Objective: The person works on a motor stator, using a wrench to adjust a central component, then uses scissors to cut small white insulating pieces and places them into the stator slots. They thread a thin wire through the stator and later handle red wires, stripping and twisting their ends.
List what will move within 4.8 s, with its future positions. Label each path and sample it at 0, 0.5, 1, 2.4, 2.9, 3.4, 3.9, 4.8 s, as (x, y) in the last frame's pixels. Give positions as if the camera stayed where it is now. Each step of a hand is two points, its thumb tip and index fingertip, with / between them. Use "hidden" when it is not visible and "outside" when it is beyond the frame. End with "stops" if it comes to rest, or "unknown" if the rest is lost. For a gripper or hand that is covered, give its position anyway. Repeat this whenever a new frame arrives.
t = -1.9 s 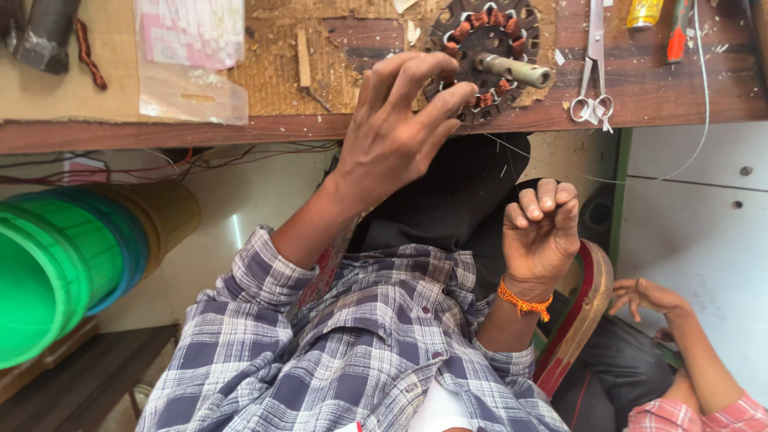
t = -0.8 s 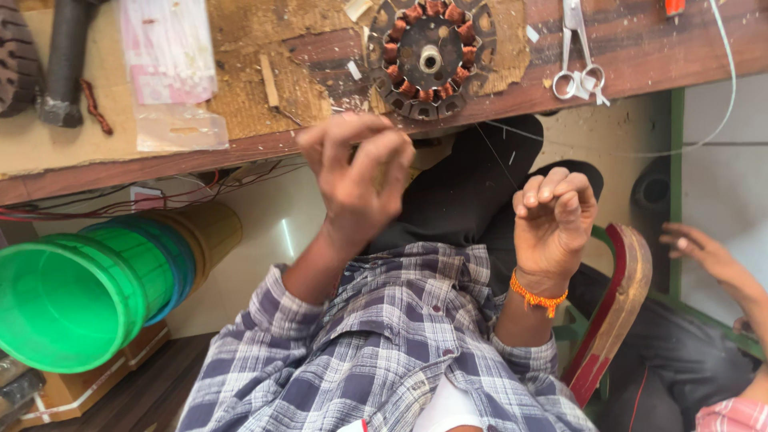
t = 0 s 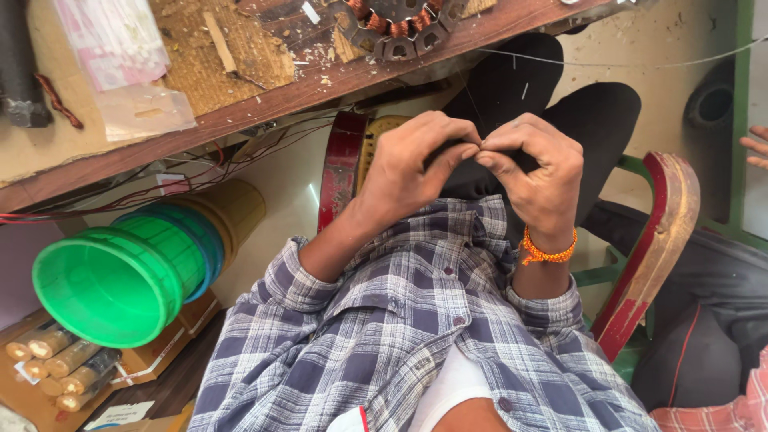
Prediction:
motor stator with copper coils and shaft: (396, 6) (396, 6) outside outside outside outside outside outside
thin copper wire: (476, 118) (479, 98) (502, 80) (486, 4) (489, 4) (474, 7) outside (481, 0)
left hand: (475, 150)/(474, 137) (461, 118)/(454, 104) (433, 42)/(432, 4) (467, 15)/outside (475, 13)/outside (475, 19)/outside (460, 15)/outside (460, 15)/outside
right hand: (473, 153)/(489, 144) (473, 144)/(491, 128) (543, 124)/(543, 115) (507, 30)/(529, 32) (502, 15)/(506, 8) (484, 20)/(496, 6) (497, 2)/outside outside

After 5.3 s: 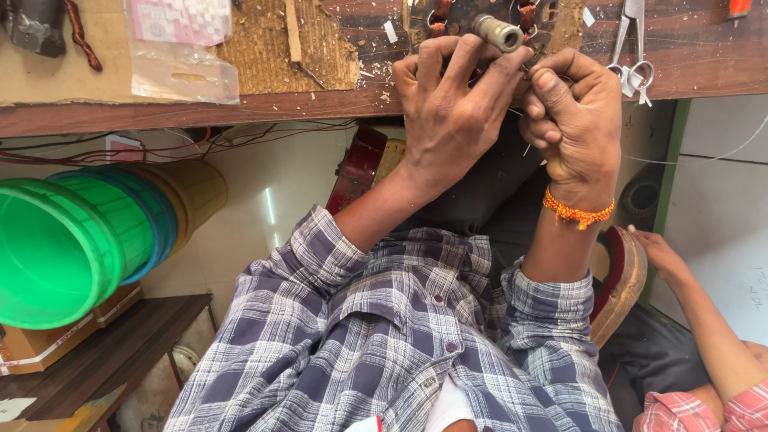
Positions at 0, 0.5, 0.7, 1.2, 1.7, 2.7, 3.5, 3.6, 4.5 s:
motor stator with copper coils and shaft: (481, 26) (480, 27) (479, 28) (473, 31) (476, 33) (468, 19) stops
left hand: (518, 78)/(522, 46) (515, 73)/(517, 45) (522, 74)/(523, 43) (508, 77)/(522, 54) (494, 83)/(517, 60) (486, 82)/(504, 58) (480, 80)/(501, 58) (483, 78)/(502, 54) (489, 74)/(503, 53)
right hand: (541, 69)/(537, 78) (548, 64)/(540, 72) (548, 64)/(541, 69) (546, 73)/(540, 79) (511, 156)/(537, 112) (505, 133)/(519, 65) (494, 142)/(501, 96) (508, 119)/(532, 98) (497, 149)/(510, 136)

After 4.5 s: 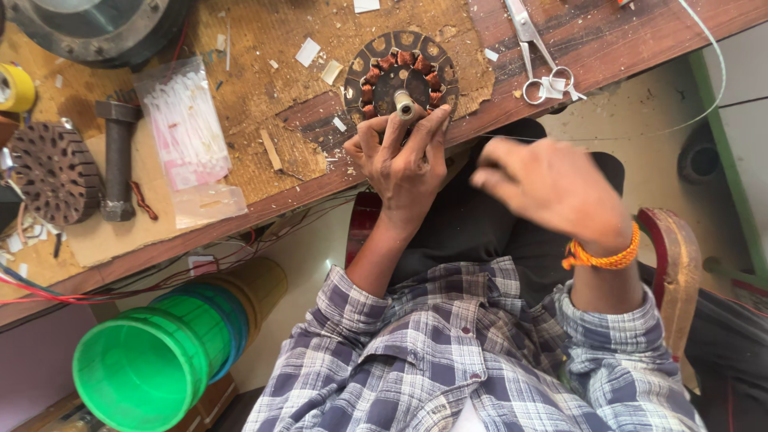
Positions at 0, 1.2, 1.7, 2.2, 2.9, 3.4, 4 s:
thin copper wire: hidden hidden (465, 99) (436, 121) (444, 155) (456, 144) (465, 139)
left hand: (442, 123)/(444, 105) (449, 122)/(455, 107) (417, 142)/(425, 133) (412, 136)/(408, 115) (450, 182)/(441, 163) (440, 186)/(440, 175) (389, 112)/(379, 110)
right hand: (474, 179)/(485, 164) (617, 112)/(614, 111) (492, 74)/(490, 58) (458, 115)/(451, 107) (455, 170)/(461, 162) (453, 178)/(456, 166) (486, 169)/(491, 168)

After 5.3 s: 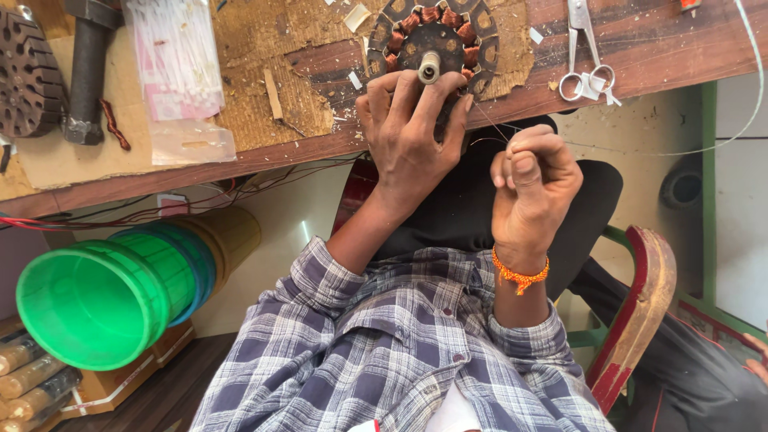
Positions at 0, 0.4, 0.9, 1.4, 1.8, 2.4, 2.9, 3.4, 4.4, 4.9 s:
motor stator with copper coils and shaft: (431, 53) (433, 50) (436, 48) (442, 47) (441, 45) (435, 47) (433, 46) (433, 44) (445, 41) (444, 37)
thin copper wire: (493, 125) (455, 141) (496, 89) (496, 81) (490, 87) (489, 80) (478, 97) (484, 116) (499, 79) hidden
left hand: (468, 98)/(458, 78) (472, 95)/(462, 86) (477, 90)/(459, 77) (479, 93)/(481, 63) (480, 90)/(472, 77) (465, 102)/(479, 70) (463, 94)/(458, 87) (473, 95)/(464, 65) (482, 84)/(467, 70) (477, 83)/(468, 66)
right hand: (521, 156)/(514, 152) (441, 208)/(449, 197) (507, 82)/(530, 82) (501, 77)/(511, 76) (494, 95)/(501, 88) (484, 87)/(495, 82) (477, 102)/(494, 94) (516, 161)/(534, 148) (515, 86)/(529, 75) (512, 64)/(526, 58)

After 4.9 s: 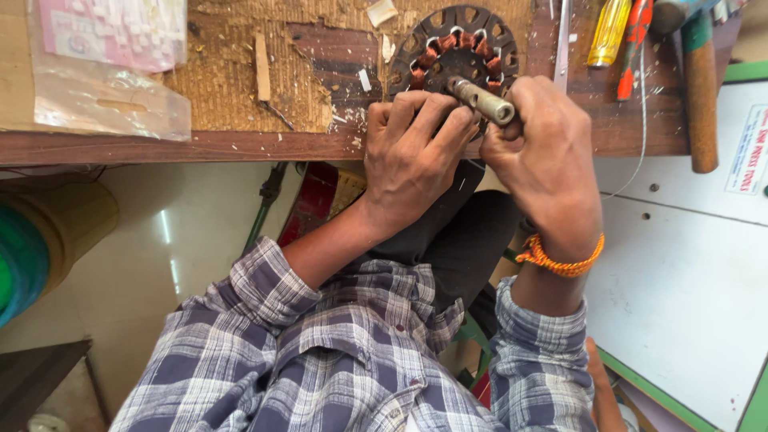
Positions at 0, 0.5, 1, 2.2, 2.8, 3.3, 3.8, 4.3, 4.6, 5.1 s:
left hand: (471, 127)/(469, 109) (473, 124)/(475, 93) (469, 123)/(470, 96) (470, 124)/(457, 124) (463, 129)/(458, 129) (466, 129)/(453, 135) (466, 126)/(463, 101) (468, 126)/(461, 110) (470, 125)/(464, 110) (468, 128)/(469, 117)
right hand: (500, 117)/(517, 118) (494, 111)/(512, 98) (497, 108)/(509, 100) (498, 119)/(502, 115) (493, 107)/(498, 109) (486, 98)/(496, 97) (484, 95)/(489, 97) (473, 108)/(484, 110) (470, 115)/(484, 114) (473, 164)/(490, 134)

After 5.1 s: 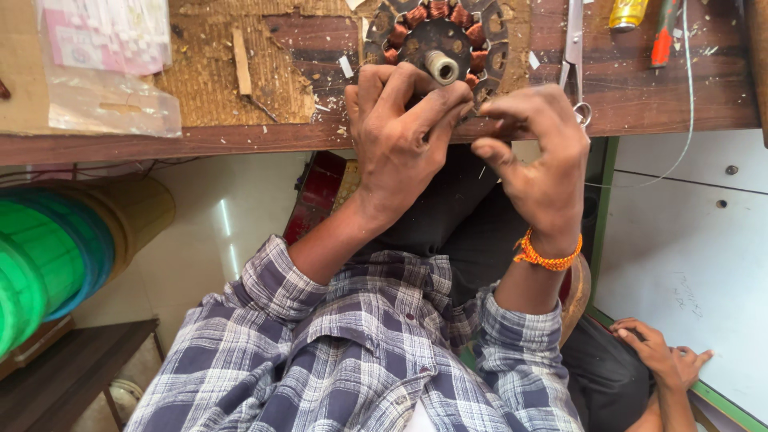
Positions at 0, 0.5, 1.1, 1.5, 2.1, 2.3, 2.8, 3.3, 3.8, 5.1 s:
left hand: (468, 106)/(466, 93) (459, 105)/(459, 91) (459, 107)/(463, 92) (452, 109)/(465, 93) (449, 109)/(463, 94) (461, 110)/(459, 95) (462, 109)/(460, 91) (464, 109)/(456, 88) (459, 107)/(451, 87) (457, 109)/(453, 89)
right hand: (468, 145)/(492, 110) (470, 177)/(463, 127) (484, 149)/(518, 122) (492, 137)/(510, 123) (457, 192)/(450, 163) (489, 124)/(513, 63) (491, 121)/(509, 64) (461, 169)/(484, 147) (463, 199)/(454, 153) (480, 121)/(493, 109)

